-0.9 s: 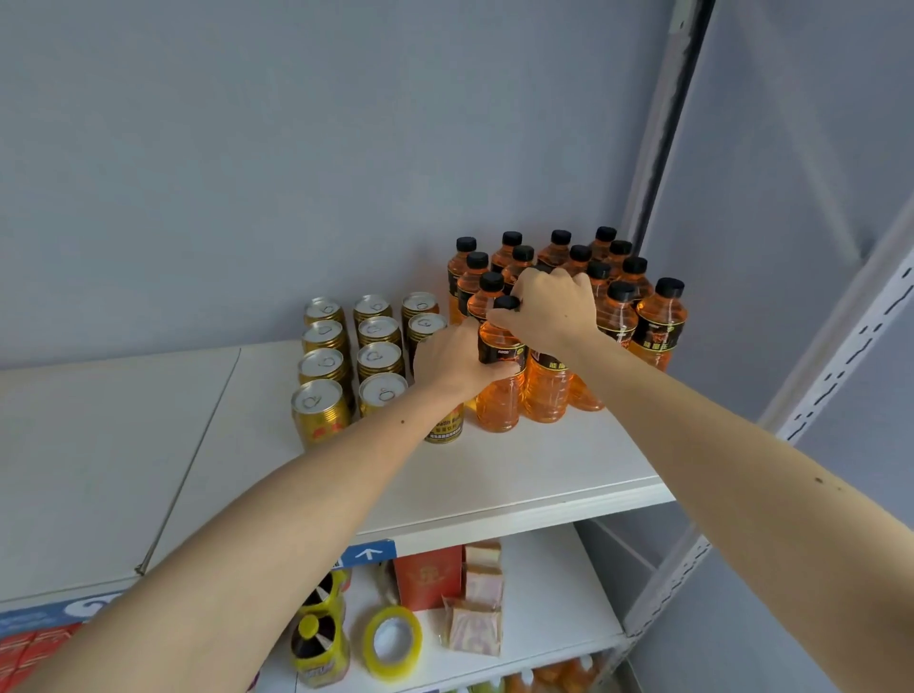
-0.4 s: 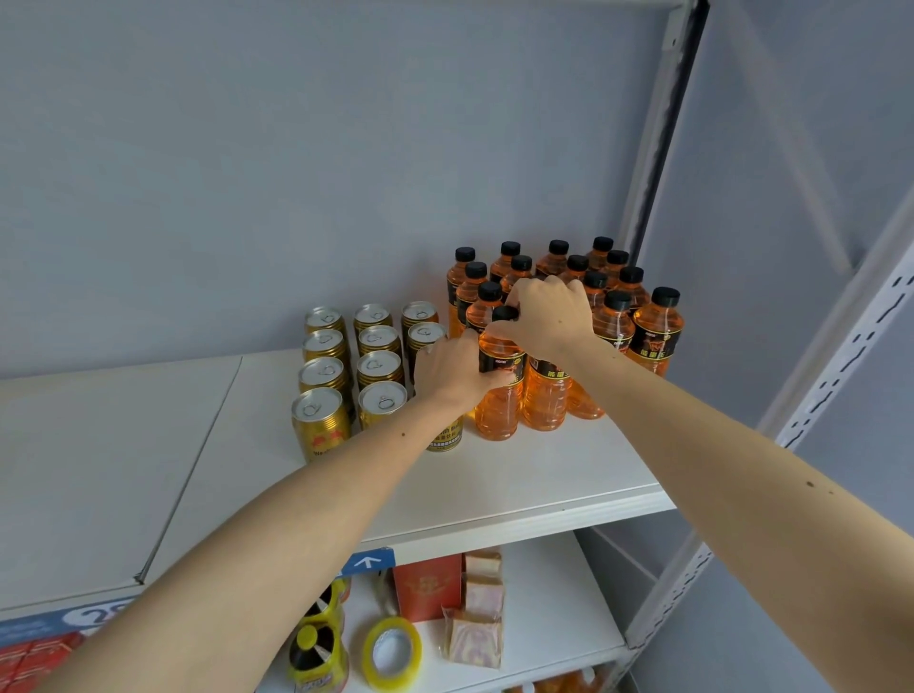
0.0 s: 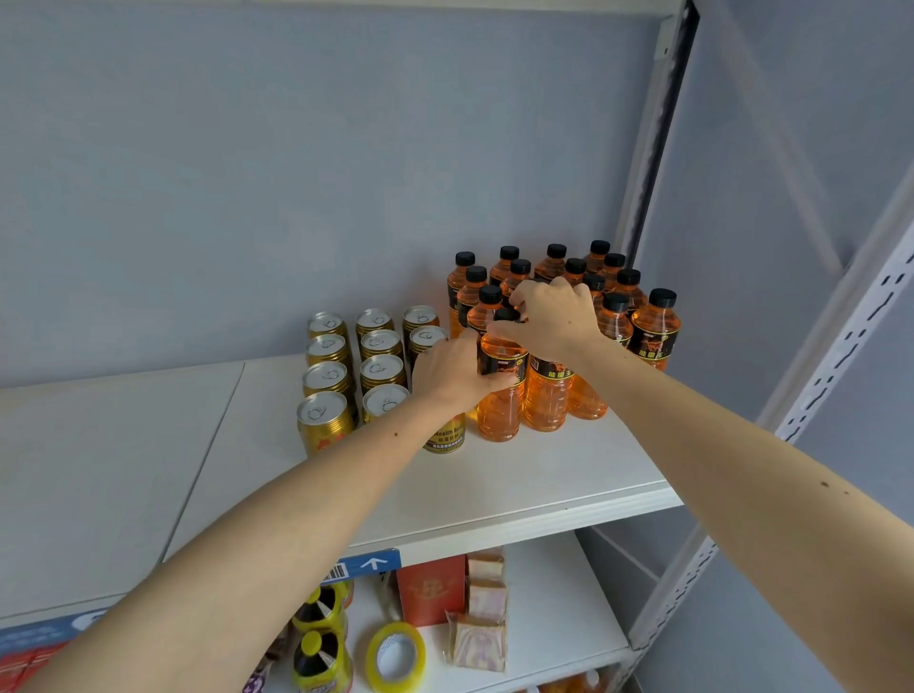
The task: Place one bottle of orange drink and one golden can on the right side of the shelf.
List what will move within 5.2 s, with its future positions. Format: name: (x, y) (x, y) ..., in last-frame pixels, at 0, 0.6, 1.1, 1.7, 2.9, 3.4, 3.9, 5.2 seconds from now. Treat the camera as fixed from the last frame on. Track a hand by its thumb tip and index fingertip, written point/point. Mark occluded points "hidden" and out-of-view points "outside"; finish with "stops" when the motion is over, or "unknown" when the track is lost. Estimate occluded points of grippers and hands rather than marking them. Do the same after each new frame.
left hand: (519, 367)/(487, 345) (508, 312)/(486, 288) (581, 291)/(541, 251) (589, 299)/(560, 274) (628, 306)/(629, 286) (625, 307)/(626, 287) (624, 286)/(616, 268) (588, 272)/(583, 256)
right hand: (486, 314)/(514, 300) (566, 248)/(572, 244) (618, 244)/(608, 243) (606, 303)/(602, 295) (643, 305)/(635, 295) (640, 307)/(631, 295) (647, 265)/(647, 269) (622, 275)/(634, 277)

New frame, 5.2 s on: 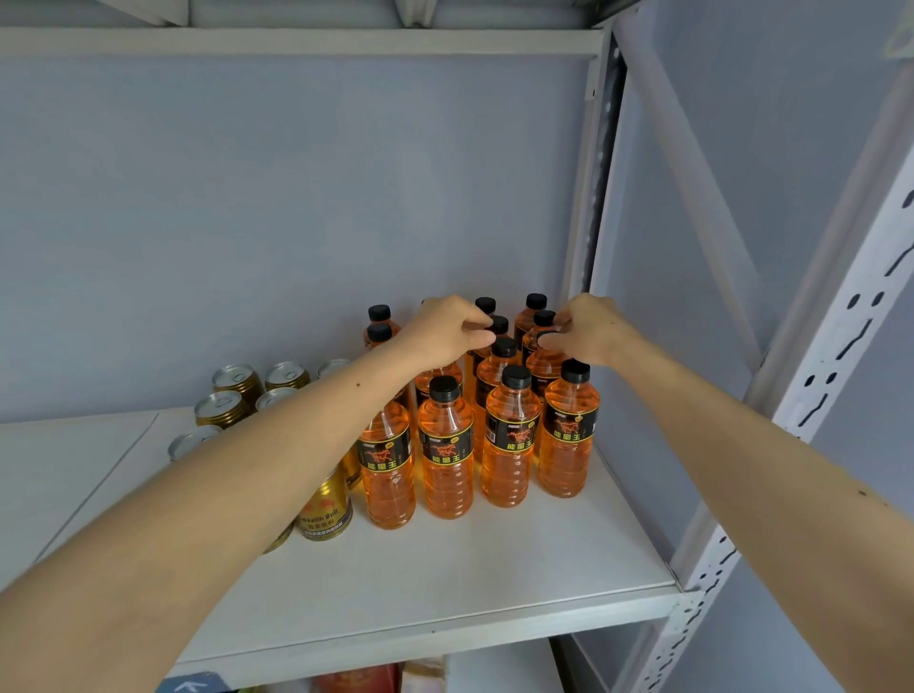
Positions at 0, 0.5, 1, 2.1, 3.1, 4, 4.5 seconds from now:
orange drink bottle with black cap: (386, 460) (386, 460) (382, 459) (334, 463) stops
orange drink bottle with black cap: (446, 450) (446, 450) (446, 449) (373, 468) stops
golden can: (161, 497) (161, 497) (161, 497) (161, 497) (161, 497) (123, 534) (143, 529)
golden can: (278, 536) (278, 536) (278, 536) (278, 536) (249, 512) (239, 512) (237, 514)
golden can: (324, 504) (324, 504) (324, 504) (324, 504) (305, 506) (278, 524) (278, 524)
left hand: (491, 336)/(493, 316) (408, 363)/(410, 338) (394, 412)/(402, 375) (224, 464)/(238, 409) (242, 506)/(254, 474) (182, 533)/(192, 460) (174, 522)/(183, 459)
right hand: (541, 338)/(559, 339) (440, 382)/(443, 353) (433, 404)/(430, 375) (277, 433)/(286, 392) (306, 500)/(289, 455) (216, 518)/(242, 446) (213, 508)/(246, 472)

